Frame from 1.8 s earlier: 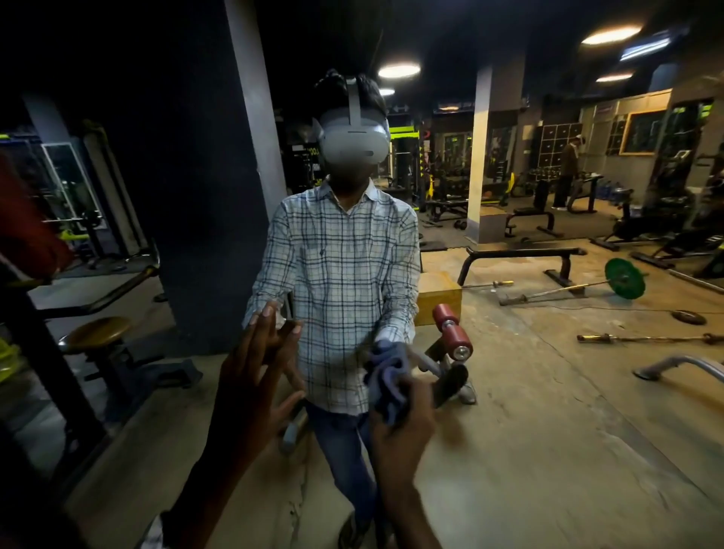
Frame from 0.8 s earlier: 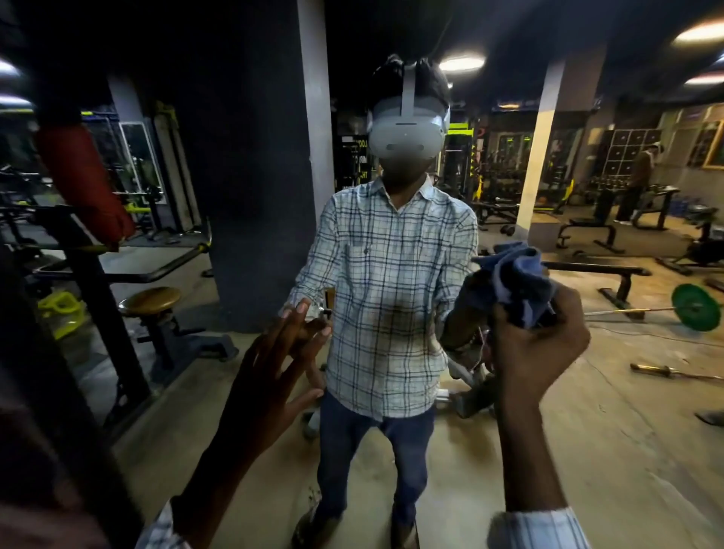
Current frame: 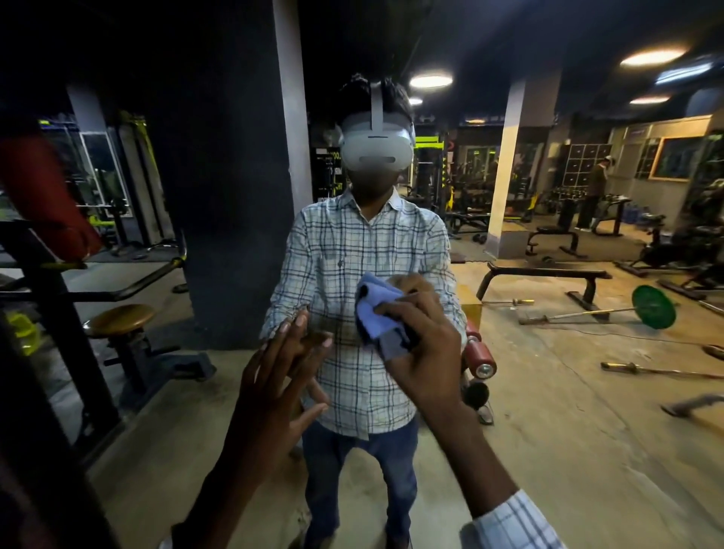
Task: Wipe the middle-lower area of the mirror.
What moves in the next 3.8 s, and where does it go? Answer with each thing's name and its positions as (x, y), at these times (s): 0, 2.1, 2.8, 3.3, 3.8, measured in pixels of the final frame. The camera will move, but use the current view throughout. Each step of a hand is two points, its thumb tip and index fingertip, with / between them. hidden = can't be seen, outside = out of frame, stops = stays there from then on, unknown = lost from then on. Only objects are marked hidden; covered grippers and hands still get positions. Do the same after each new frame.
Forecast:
blue cleaning cloth: (381, 315) hidden (253, 306) (304, 383) (202, 427)

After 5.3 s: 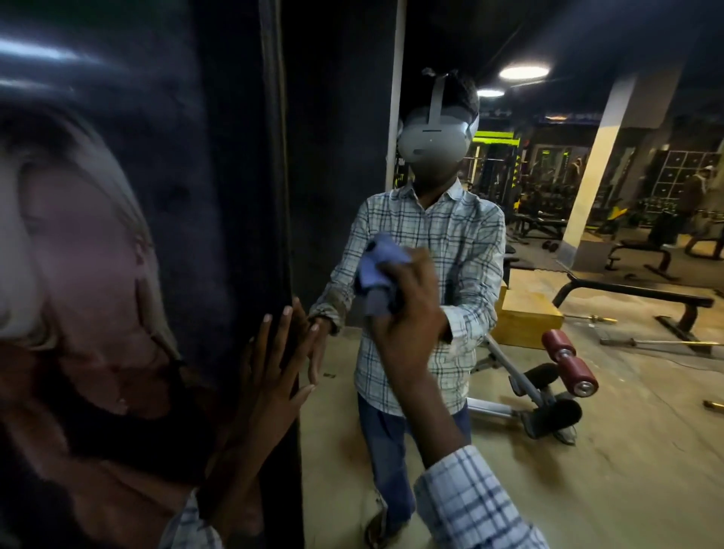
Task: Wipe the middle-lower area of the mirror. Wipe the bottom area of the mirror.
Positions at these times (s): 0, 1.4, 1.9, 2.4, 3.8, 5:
blue cleaning cloth: (381, 275) (316, 366) (305, 392) (345, 378) (354, 442) (344, 469)
right hand: (375, 288)/(379, 265) (319, 395)/(313, 374) (307, 409)/(304, 384) (330, 394)/(339, 373) (361, 451)/(354, 444) (353, 461)/(346, 447)

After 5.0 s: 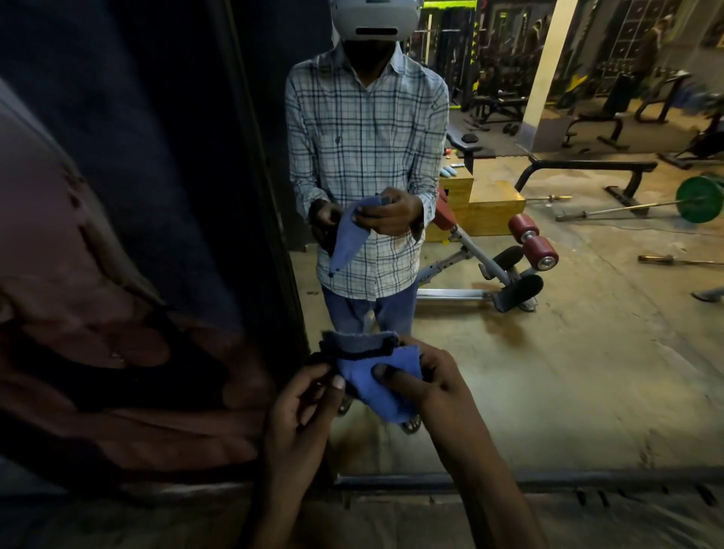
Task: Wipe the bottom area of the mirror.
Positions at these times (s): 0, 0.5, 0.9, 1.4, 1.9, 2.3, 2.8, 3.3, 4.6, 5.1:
blue cleaning cloth: (373, 374) (365, 389) (367, 377) (370, 363) (360, 284) (352, 283) (303, 344) (319, 349) (325, 373) (417, 297)
left hand: (345, 378)/(335, 366) (355, 406)/(342, 376) unknown

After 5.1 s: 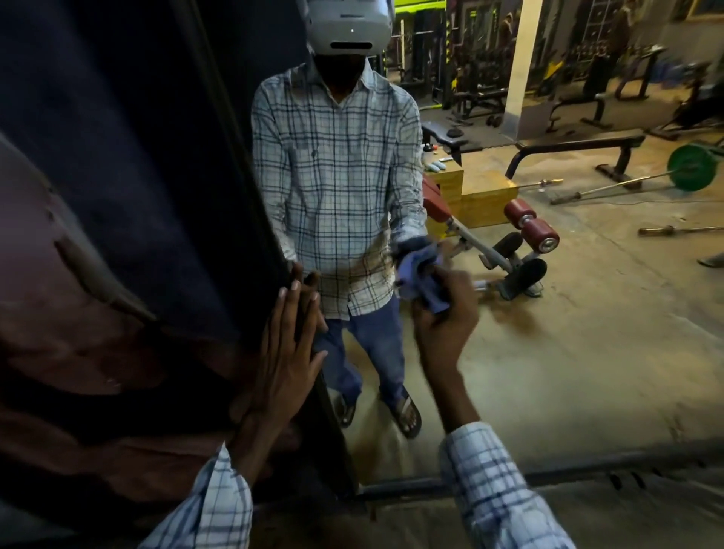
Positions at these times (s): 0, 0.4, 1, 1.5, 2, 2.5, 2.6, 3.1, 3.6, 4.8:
blue cleaning cloth: (423, 280) (449, 301) (470, 327) (544, 293) (505, 261) (452, 251) (517, 213) (461, 234) (456, 257) (626, 204)
left hand: (322, 349)/(307, 294) (332, 348)/(321, 292) (349, 343)/(339, 289) (360, 350)/(349, 291) (363, 351)/(352, 289) (368, 352)/(352, 290) (368, 355)/(353, 291) (372, 351)/(353, 288) (399, 318)/(379, 269) (467, 292)/(451, 231)
right hand: (421, 288)/(428, 274) (448, 312)/(456, 294) (466, 339)/(475, 315) (534, 300)/(550, 286) (496, 272)/(510, 250) (456, 262)/(460, 240) (511, 225)/(529, 200) (468, 246)/(470, 216) (454, 270)/(461, 239) (624, 215)/(643, 189)

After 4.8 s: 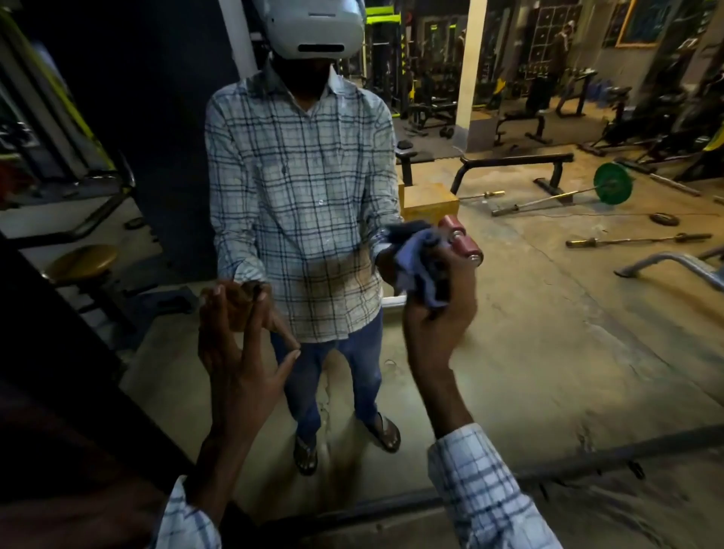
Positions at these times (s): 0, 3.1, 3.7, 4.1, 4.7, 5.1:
blue cleaning cloth: (422, 268) (397, 297) (511, 237) (513, 235) (441, 306) (449, 341)
left hand: (293, 350)/(255, 294) (315, 357)/(278, 298) (399, 322)/(353, 268) (404, 319)/(352, 267) (403, 321)/(355, 266) (395, 328)/(360, 263)
right hand: (423, 278)/(433, 255) (395, 305)/(400, 292) (492, 243)/(511, 235) (497, 248)/(514, 232) (446, 326)/(442, 312) (453, 359)/(445, 338)

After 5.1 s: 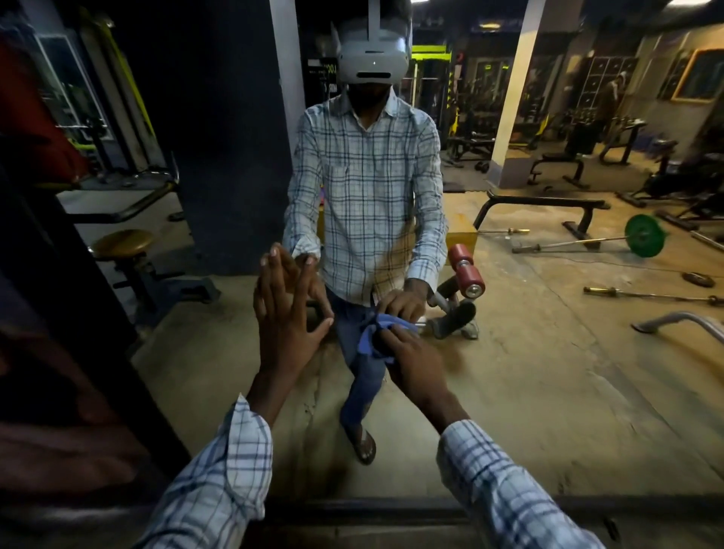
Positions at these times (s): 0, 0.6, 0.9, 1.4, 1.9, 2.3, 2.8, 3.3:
blue cleaning cloth: (382, 338) (419, 358) (482, 300) (511, 320) (543, 321) (617, 282) (574, 277) (559, 328)
left hand: (333, 318)/(301, 257) (382, 342)/(368, 286) (438, 336)/(424, 288) (462, 344)/(451, 299) (473, 340)/(463, 296) (498, 334)/(497, 292) (516, 323)/(501, 286) (519, 332)/(537, 282)
right hand: (384, 354)/(379, 335) (422, 373)/(415, 360) (487, 313)/(485, 305) (518, 335)/(517, 325) (548, 330)/(550, 324) (608, 293)/(621, 279) (567, 288)/(572, 279) (557, 342)/(564, 330)

